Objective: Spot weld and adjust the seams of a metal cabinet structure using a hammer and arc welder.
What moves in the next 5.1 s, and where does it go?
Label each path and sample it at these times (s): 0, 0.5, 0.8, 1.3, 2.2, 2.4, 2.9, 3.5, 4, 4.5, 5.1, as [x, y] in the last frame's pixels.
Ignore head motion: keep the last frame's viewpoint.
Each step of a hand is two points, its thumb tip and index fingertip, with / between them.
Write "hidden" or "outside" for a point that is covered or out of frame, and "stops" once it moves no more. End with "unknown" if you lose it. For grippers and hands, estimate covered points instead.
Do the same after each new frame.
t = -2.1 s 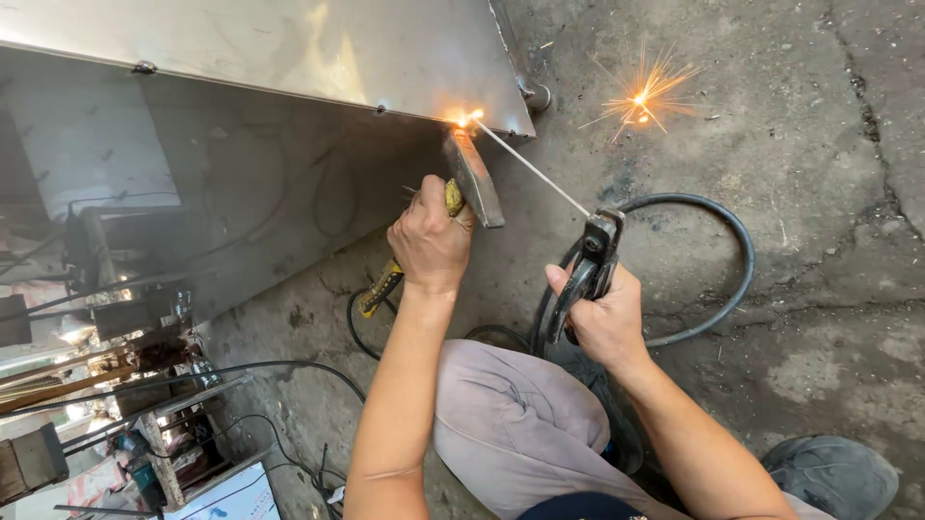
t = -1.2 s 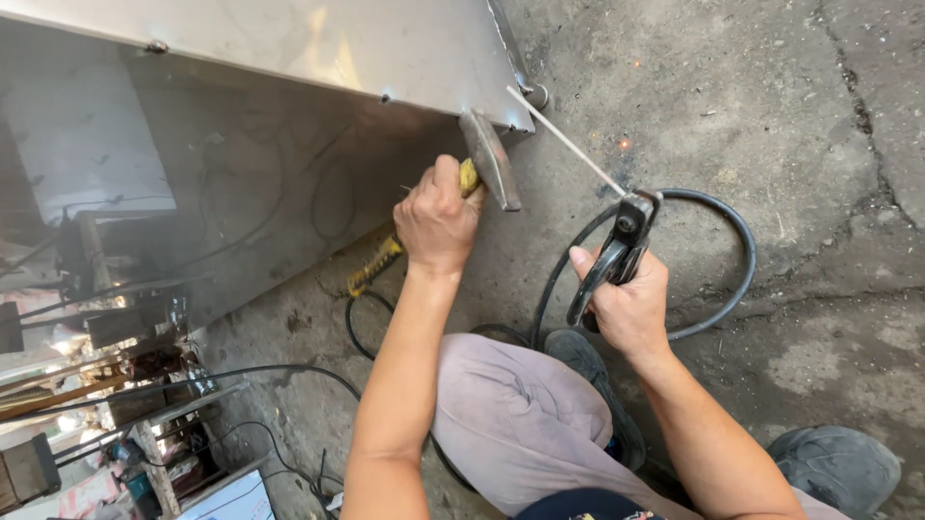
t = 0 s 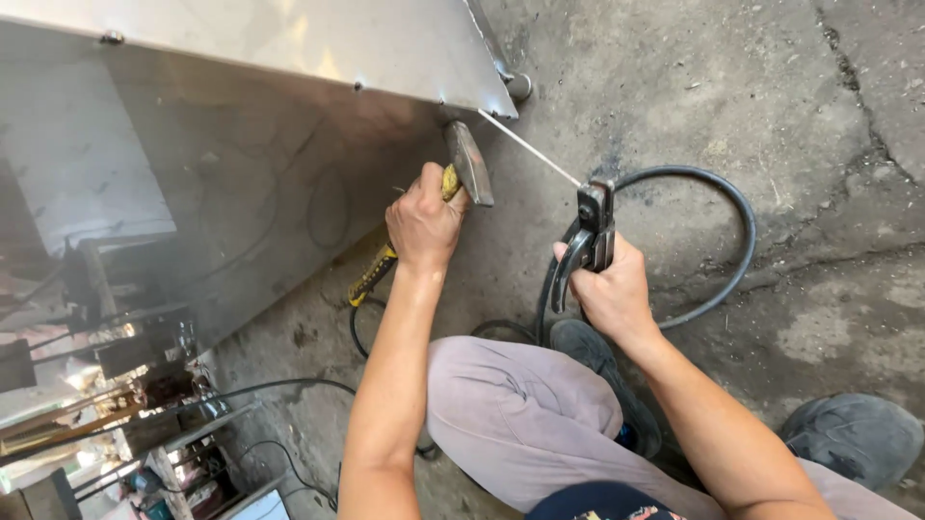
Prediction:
hammer with yellow and black handle: [460, 173] [462, 173] [460, 174] [462, 174] [473, 173] [483, 178] [482, 160] [415, 187] stops
black welding electrode holder with rod and cable: [593, 231] [589, 234] [590, 230] [591, 230] [602, 227] [609, 229] [610, 226] [548, 247] [541, 249] [543, 249] [570, 248]
left hand: [474, 177]/[437, 186] [475, 176]/[440, 187] [476, 177]/[441, 189] [481, 178]/[442, 189] [481, 182]/[450, 186] [491, 190]/[461, 188] [491, 174]/[458, 181] [428, 185]/[400, 202] stops
right hand: [560, 245]/[575, 256] [554, 253]/[571, 263] [554, 252]/[570, 262] [554, 251]/[571, 261] [561, 248]/[577, 259] [566, 246]/[586, 259] [561, 256]/[584, 270] [512, 268]/[535, 281] [507, 269]/[529, 282] [507, 268]/[530, 281] [524, 268]/[546, 283]

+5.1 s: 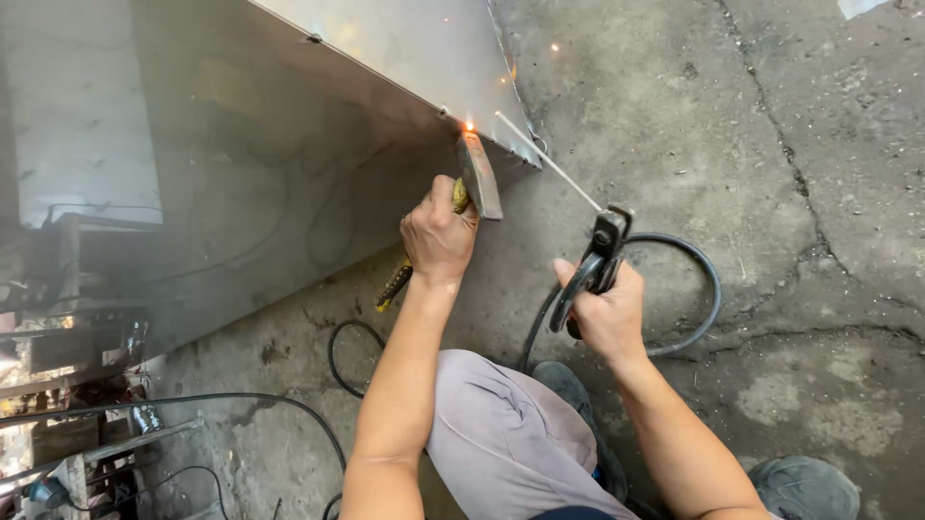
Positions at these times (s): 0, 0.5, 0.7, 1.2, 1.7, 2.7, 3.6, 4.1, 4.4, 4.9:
hammer with yellow and black handle: [470, 185] [502, 175] [466, 175] [426, 161] [420, 156] [425, 156] stops
black welding electrode holder with rod and cable: [603, 254] [623, 255] [619, 262] [576, 245] [572, 232] [571, 226] stops
left hand: [480, 186]/[452, 194] [502, 184]/[472, 186] [470, 178]/[448, 184] [436, 163]/[413, 178] [436, 151]/[411, 180] [440, 150]/[415, 178] [439, 153]/[417, 185] stops
right hand: [557, 268]/[575, 285] [573, 260]/[585, 277] [567, 265]/[578, 283] [536, 264]/[558, 276] [533, 252]/[558, 264] stops

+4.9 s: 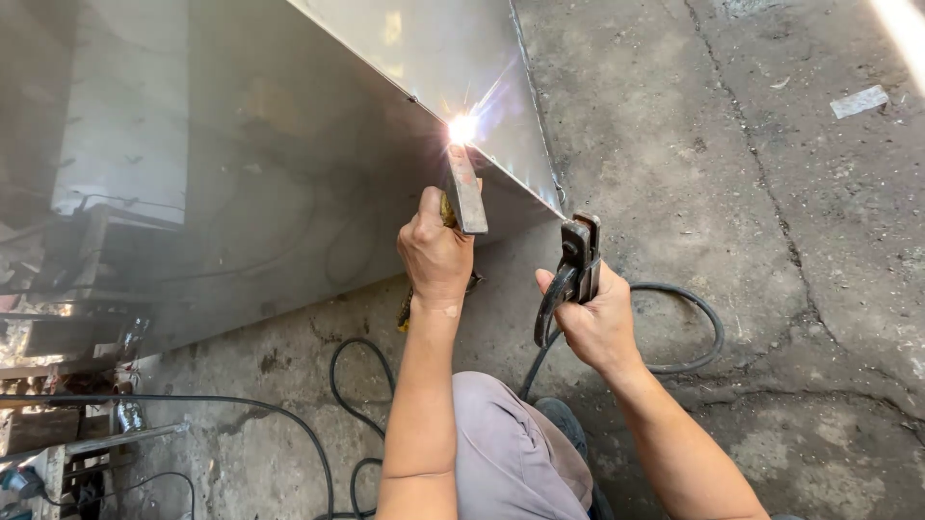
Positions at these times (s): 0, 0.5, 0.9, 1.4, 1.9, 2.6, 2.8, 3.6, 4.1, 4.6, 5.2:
hammer with yellow and black handle: [461, 194] [460, 185] [471, 181] [455, 189] [457, 191] [460, 190] [461, 191] [461, 193] [461, 193] [464, 195] [474, 176]
black welding electrode holder with rod and cable: [578, 263] [608, 266] [629, 277] [596, 279] [563, 268] [566, 258] [567, 258] [566, 260] [568, 260] [571, 262] [598, 259]
left hand: [476, 186]/[449, 213] [473, 182]/[447, 204] [479, 183]/[449, 196] [470, 195]/[437, 207] [468, 194]/[439, 208] [473, 194]/[444, 207] [472, 194]/[445, 207] [472, 196]/[445, 209] [475, 197]/[445, 208] [460, 192]/[445, 197] [479, 176]/[456, 192]
right hand: [541, 279]/[566, 293] [563, 279]/[581, 298] [576, 287]/[591, 309] [567, 308]/[583, 302] [531, 283]/[551, 290] [534, 275]/[552, 282] [533, 274]/[552, 282] [534, 277]/[550, 285] [536, 277]/[554, 282] [538, 279]/[549, 280] [556, 270]/[576, 281]

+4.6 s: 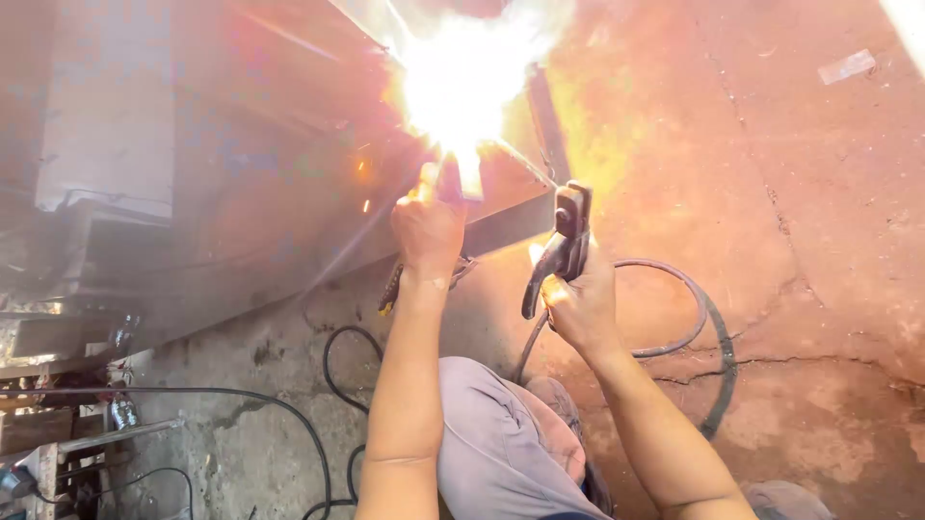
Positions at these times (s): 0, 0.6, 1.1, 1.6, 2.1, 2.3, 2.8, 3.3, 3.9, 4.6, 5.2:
hammer with yellow and black handle: [458, 172] [468, 150] [420, 142] [428, 139] [430, 138] [434, 139] [437, 155] [412, 103] [453, 132] [497, 163] [503, 155]
black welding electrode holder with rod and cable: [569, 235] [598, 231] [575, 224] [556, 211] [556, 210] [557, 211] [589, 214] [602, 208] [539, 252] [730, 249] [732, 244]
left hand: [454, 169]/[438, 174] [472, 151]/[449, 168] [436, 133]/[416, 165] [443, 135]/[424, 163] [445, 135]/[425, 160] [444, 132]/[424, 161] [455, 139]/[423, 157] [428, 97]/[409, 110] [476, 158]/[471, 139] [501, 190]/[470, 164] [504, 177]/[459, 177]
right hand: [536, 255]/[548, 255] [555, 245]/[576, 255] [533, 238]/[556, 245] [522, 228]/[545, 233] [521, 229]/[544, 233] [522, 228]/[543, 232] [545, 227]/[568, 232] [553, 229]/[576, 240] [518, 287]/[552, 256] [676, 255]/[701, 266] [674, 253]/[698, 262]

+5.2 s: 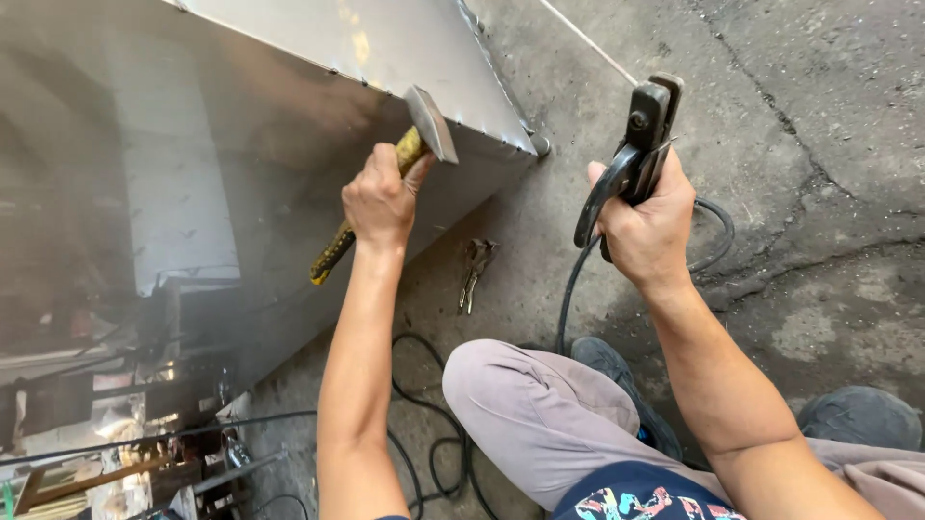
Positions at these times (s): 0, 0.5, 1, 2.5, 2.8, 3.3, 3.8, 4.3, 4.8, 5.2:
hammer with yellow and black handle: [421, 136] [448, 158] [374, 139] [291, 161] [291, 160] [268, 143] stops
black welding electrode holder with rod and cable: [643, 144] [647, 137] [636, 114] [488, 101] [469, 116] [458, 123] [473, 117] [470, 126] stops
left hand: [428, 156]/[389, 170] [453, 179]/[422, 188] [377, 146]/[348, 156] [305, 141]/[303, 160] [306, 142]/[304, 164] [278, 129]/[276, 168] stops
right hand: [592, 173]/[616, 174] [595, 167]/[619, 167] [585, 139]/[611, 140] [470, 136]/[485, 107] [455, 144]/[464, 111] [446, 152]/[465, 127] [461, 145]/[483, 129] [463, 155]/[477, 132] stops

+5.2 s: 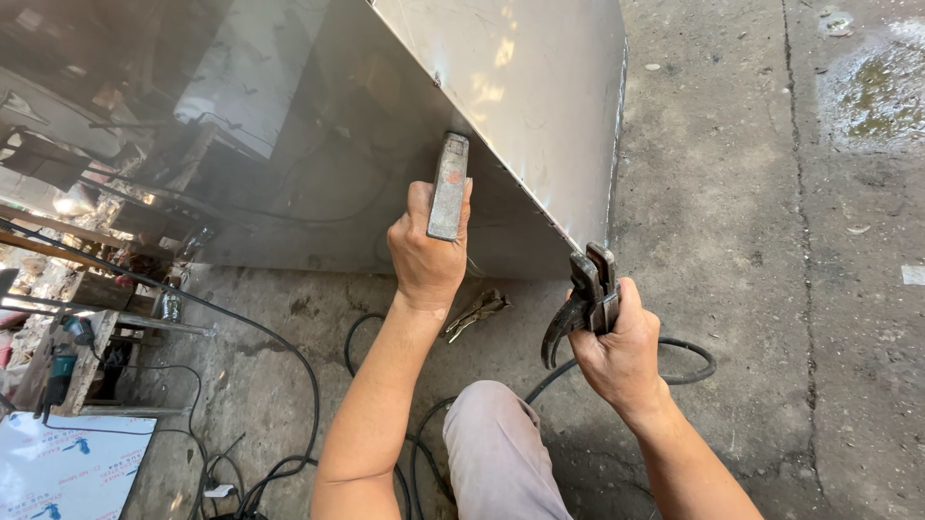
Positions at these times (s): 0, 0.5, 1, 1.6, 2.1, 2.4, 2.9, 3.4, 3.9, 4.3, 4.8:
hammer with yellow and black handle: [448, 188] [447, 194] [448, 192] [446, 193] [448, 192] [449, 189] [466, 198] [470, 198] [455, 187] [439, 167] [441, 167]
black welding electrode holder with rod and cable: [594, 292] [596, 295] [595, 298] [597, 299] [593, 294] [580, 286] [570, 271] [595, 271] [595, 268] [574, 264] [569, 256]
left hand: [468, 186]/[441, 204] [466, 195]/[446, 199] [469, 190]/[441, 206] [469, 191]/[446, 196] [469, 190]/[442, 201] [466, 188]/[441, 206] [481, 194]/[454, 211] [487, 204]/[469, 211] [476, 185]/[454, 200] [460, 167]/[442, 190] [459, 169]/[437, 194]
right hand: [570, 300]/[596, 303] [573, 312]/[591, 273] [570, 305]/[591, 301] [569, 303]/[596, 307] [569, 300]/[595, 303] [558, 288]/[583, 294] [546, 277]/[571, 279] [561, 276]/[587, 274] [562, 272]/[587, 276] [550, 274]/[578, 282] [550, 274]/[572, 271]

